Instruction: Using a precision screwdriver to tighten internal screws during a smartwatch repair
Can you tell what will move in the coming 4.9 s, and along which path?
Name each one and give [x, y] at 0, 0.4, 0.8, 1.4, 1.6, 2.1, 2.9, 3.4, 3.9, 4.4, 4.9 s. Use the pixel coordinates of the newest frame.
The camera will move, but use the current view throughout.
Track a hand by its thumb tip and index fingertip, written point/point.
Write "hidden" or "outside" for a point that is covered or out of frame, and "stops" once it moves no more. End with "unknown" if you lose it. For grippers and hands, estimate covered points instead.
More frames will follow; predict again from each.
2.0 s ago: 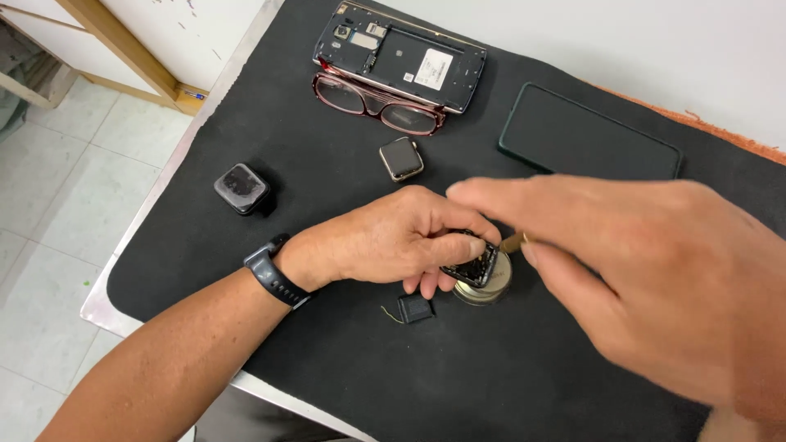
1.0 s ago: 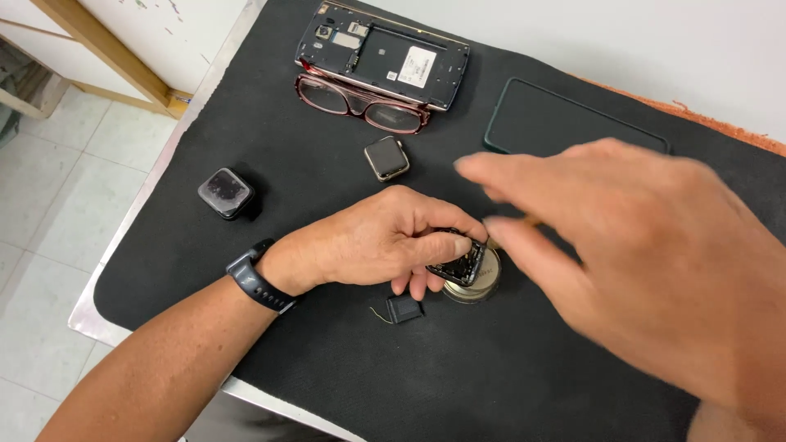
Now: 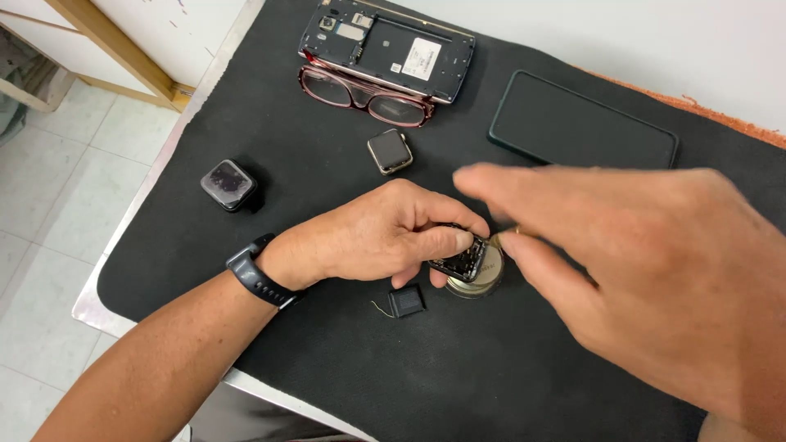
left hand: [467, 241]/[494, 245] [466, 239]/[494, 251] [464, 241]/[491, 245] [467, 242]/[482, 263] [461, 246]/[494, 256] [466, 244]/[502, 247] [466, 244]/[492, 254] [466, 245]/[496, 254] [468, 246]/[497, 249] [467, 247]/[499, 248] [466, 249]/[506, 237]
right hand: [521, 232]/[472, 183] [517, 231]/[481, 203] [528, 216]/[510, 255] [493, 210]/[471, 200] [528, 253]/[425, 210] [495, 216]/[470, 202] [516, 235]/[450, 208] [487, 210]/[491, 231] [507, 230]/[479, 221] [526, 234]/[445, 211] [496, 239]/[459, 209]

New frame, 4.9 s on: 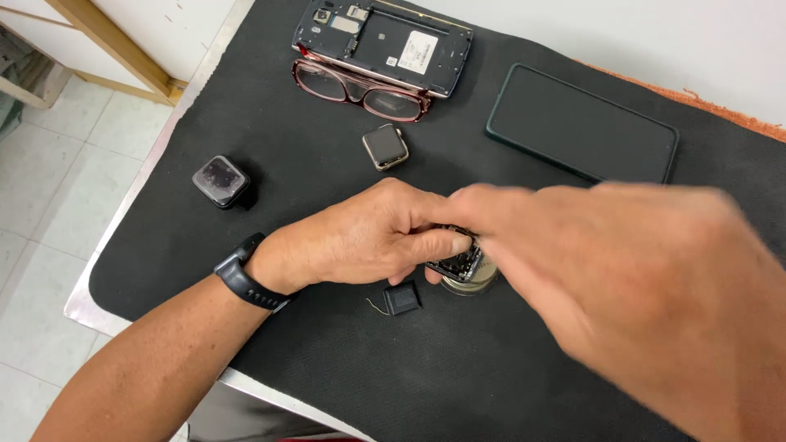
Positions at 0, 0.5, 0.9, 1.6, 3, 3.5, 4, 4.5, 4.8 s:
opened dark smartwatch case: [454, 254] [458, 251] [453, 246] [420, 194] [467, 194] [463, 206] [475, 201] [461, 206] [460, 212]
gold precision screwdriver: hidden hidden hidden [532, 278] [487, 277] [489, 280] [477, 291] [650, 225] [612, 217]
left hand: [462, 245]/[503, 232] [464, 243]/[475, 249] [463, 241]/[496, 221] [424, 196]/[452, 165] [453, 221]/[479, 142] [470, 256]/[484, 169] [458, 212]/[487, 159] [450, 220]/[471, 167] [447, 224]/[471, 176]
right hand: [491, 235]/[454, 204] [516, 247]/[454, 194] [500, 231]/[449, 197] [518, 225]/[502, 205] [488, 219]/[482, 267] [489, 223]/[505, 282] [466, 240]/[483, 291] [655, 177]/[641, 150] [593, 204]/[591, 146]

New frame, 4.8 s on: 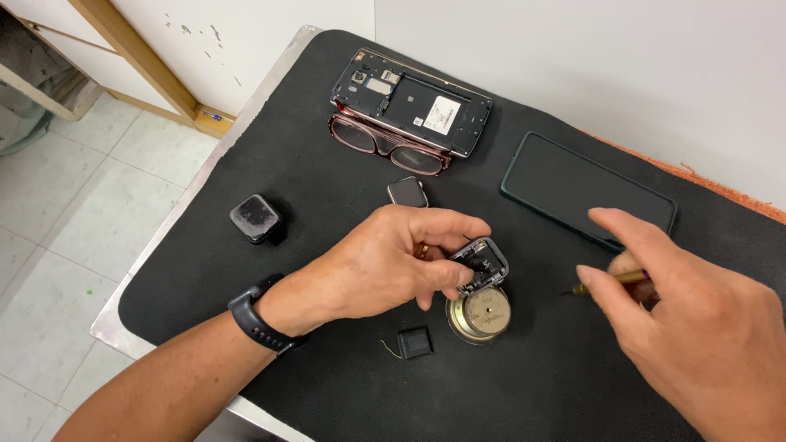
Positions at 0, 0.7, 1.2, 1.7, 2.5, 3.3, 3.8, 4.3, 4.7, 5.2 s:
opened dark smartwatch case: [479, 265] [471, 289] [473, 288] [470, 292] stops
gold precision screwdriver: [618, 281] [583, 324] [579, 323] [572, 324] [566, 330] [565, 329] [562, 327] [561, 324] [547, 321] [508, 314]
left hand: [468, 276]/[490, 232] [460, 281]/[482, 260] [462, 280]/[482, 267] [472, 283]/[488, 261] [482, 295]/[479, 313] [482, 292]/[489, 307] [483, 293]/[484, 309] [484, 290]/[485, 310] [484, 290]/[493, 304] [484, 293]/[488, 302]
right hand: [600, 266]/[600, 215] [564, 319]/[584, 283] [553, 312]/[566, 271] [538, 294]/[553, 279] [545, 333]/[552, 287] [541, 324]/[554, 286] [532, 307]/[548, 281] [540, 309]/[545, 283] [520, 308]/[540, 290] [525, 304]/[514, 288]

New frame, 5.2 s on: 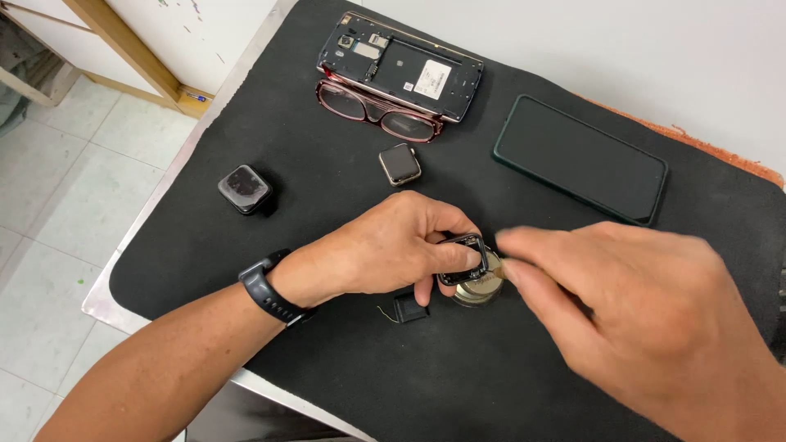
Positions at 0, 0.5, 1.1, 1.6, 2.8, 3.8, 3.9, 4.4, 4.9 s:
gold precision screwdriver: [501, 273] [502, 268] [528, 267] [551, 265] [522, 269] [521, 268] [522, 267] [525, 265] hidden
left hand: [477, 257]/[481, 267] [476, 258]/[478, 268] [475, 258]/[479, 268] [477, 257]/[479, 268] [479, 258]/[496, 263] [478, 256]/[485, 267] [480, 254]/[497, 263] [479, 257]/[491, 266] [480, 253]/[485, 273]
right hand: [518, 262]/[507, 247] [518, 250]/[519, 252] [509, 264]/[496, 265] [549, 271]/[521, 234] [533, 275]/[500, 239] [541, 276]/[486, 234] [518, 256]/[489, 250] [535, 270]/[484, 219] [504, 302]/[455, 258]

